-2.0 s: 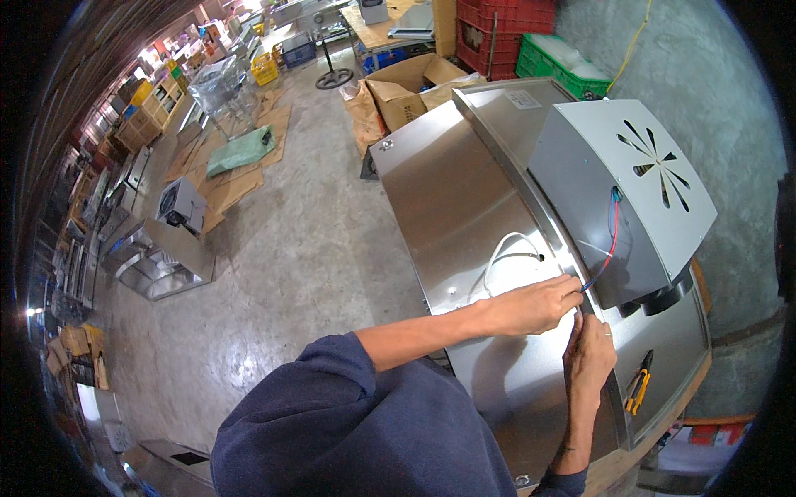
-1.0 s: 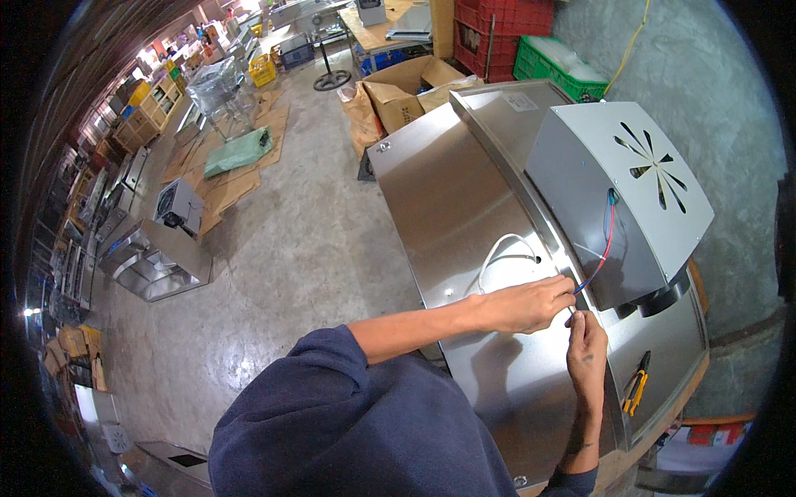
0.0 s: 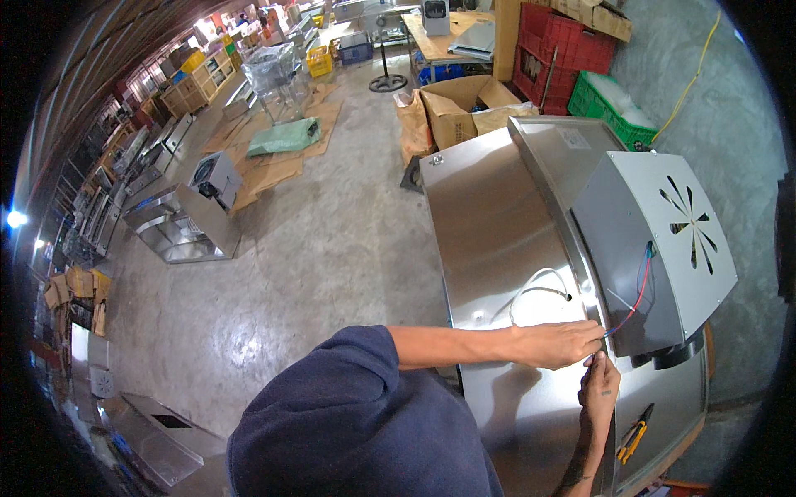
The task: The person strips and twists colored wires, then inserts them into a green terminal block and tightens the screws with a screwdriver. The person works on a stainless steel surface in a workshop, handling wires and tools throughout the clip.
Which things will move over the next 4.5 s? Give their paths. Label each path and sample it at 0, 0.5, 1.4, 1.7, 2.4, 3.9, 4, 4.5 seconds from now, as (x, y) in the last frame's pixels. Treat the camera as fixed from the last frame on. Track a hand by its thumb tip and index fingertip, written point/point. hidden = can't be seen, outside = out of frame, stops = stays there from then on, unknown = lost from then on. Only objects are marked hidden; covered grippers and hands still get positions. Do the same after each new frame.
red and blue wires: (638, 299) (630, 302) (628, 293) (630, 291) (616, 285) (632, 252) (633, 254) (639, 259)
white cable: (525, 286) (530, 292) (535, 293) (538, 293) (536, 346) (532, 271) (526, 281) (529, 280)
green terminal block: hidden (588, 356) (591, 352) (591, 352) (578, 342) hidden hidden hidden
left hand: (579, 356)/(583, 351) (583, 365)/(596, 351) (602, 339)/(602, 314) (605, 340)/(607, 315) (598, 325)/(598, 321) (592, 287)/(584, 304) (587, 289)/(585, 301) (614, 289)/(607, 298)
right hand: (603, 351)/(587, 367) (604, 359)/(595, 353) (593, 354)/(580, 361) (592, 355)/(581, 361) (578, 348)/(571, 346) (640, 252)/(638, 256) (640, 259)/(641, 263) (653, 264)/(654, 268)

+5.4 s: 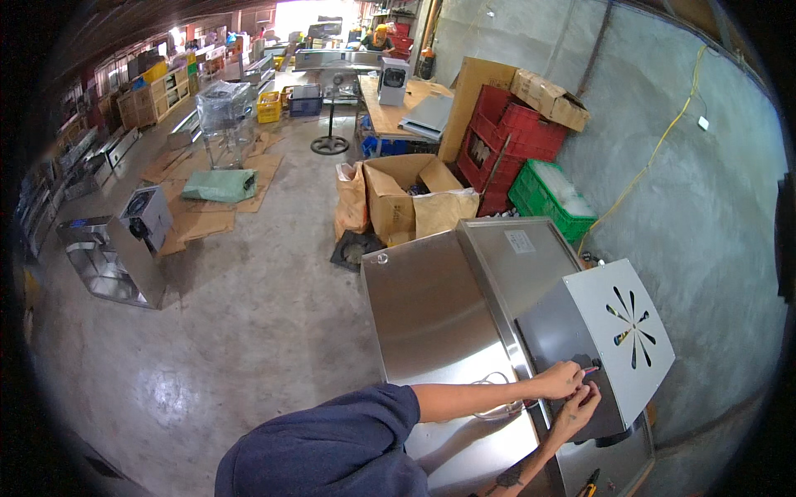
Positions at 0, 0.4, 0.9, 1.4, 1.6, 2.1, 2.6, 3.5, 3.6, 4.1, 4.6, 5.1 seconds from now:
white cable: (494, 378) (496, 378) (498, 410) (513, 402) (514, 401) (484, 409) (480, 407) (520, 400) (527, 397) (556, 389) (558, 372) (564, 363)
green terminal block: hidden hidden hidden hidden hidden (560, 375) (559, 376) (590, 363) (590, 363) hidden hidden hidden
left hand: (585, 372)/(574, 383) (583, 372)/(571, 384) (572, 381)/(566, 383) (575, 366)/(565, 380) (578, 363)/(570, 378) (588, 354)/(585, 369) (562, 372)/(555, 370) (585, 365)/(584, 359) (576, 369)/(575, 360) (586, 369)/(584, 360) (570, 359)/(572, 350) (575, 371)/(578, 364)
right hand: (588, 387)/(589, 383) (574, 392)/(573, 388) (571, 399)/(577, 391) (568, 390)/(586, 368) (570, 388)/(591, 363) (552, 387)/(553, 388) (552, 387)/(553, 382) (571, 378)/(589, 367) (569, 378)/(586, 368) (580, 383)/(583, 378) (586, 363)/(584, 368) (563, 414)/(564, 412)

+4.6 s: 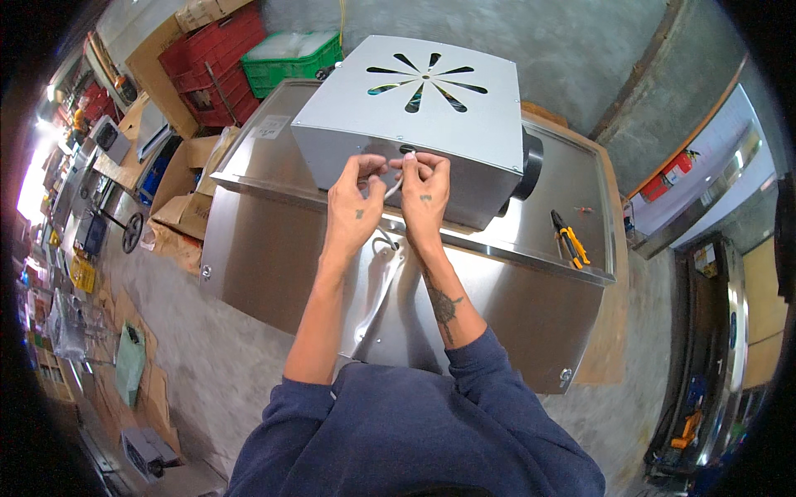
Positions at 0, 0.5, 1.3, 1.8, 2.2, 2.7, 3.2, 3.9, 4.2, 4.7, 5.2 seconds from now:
yellow-handled pliers: (570, 239) (570, 239) (563, 233) (590, 207) (582, 206) (575, 244) (338, 405) (407, 305) (410, 298) hidden hidden
white cable: (393, 190) (383, 180) (366, 173) (398, 231) (403, 152) (401, 193) stops
left hand: (381, 173)/(377, 162) (399, 177)/(397, 167) (372, 181)/(371, 163) (399, 162)/(396, 156) (414, 166)/(418, 148) (371, 214)/(366, 182) (283, 421)/(278, 415) (353, 432)/(338, 442) (350, 431)/(336, 440) (352, 429)/(340, 439) (333, 387)/(343, 392)
right hand: (406, 157)/(414, 160) (446, 215)/(449, 209) (557, 238)/(572, 228) (590, 218)/(594, 204) (584, 215)/(591, 196) (579, 223)/(574, 210) (337, 399)/(334, 397) (404, 311)/(410, 304) (407, 305)/(414, 292) (408, 329)/(411, 327) (461, 363)/(448, 360)

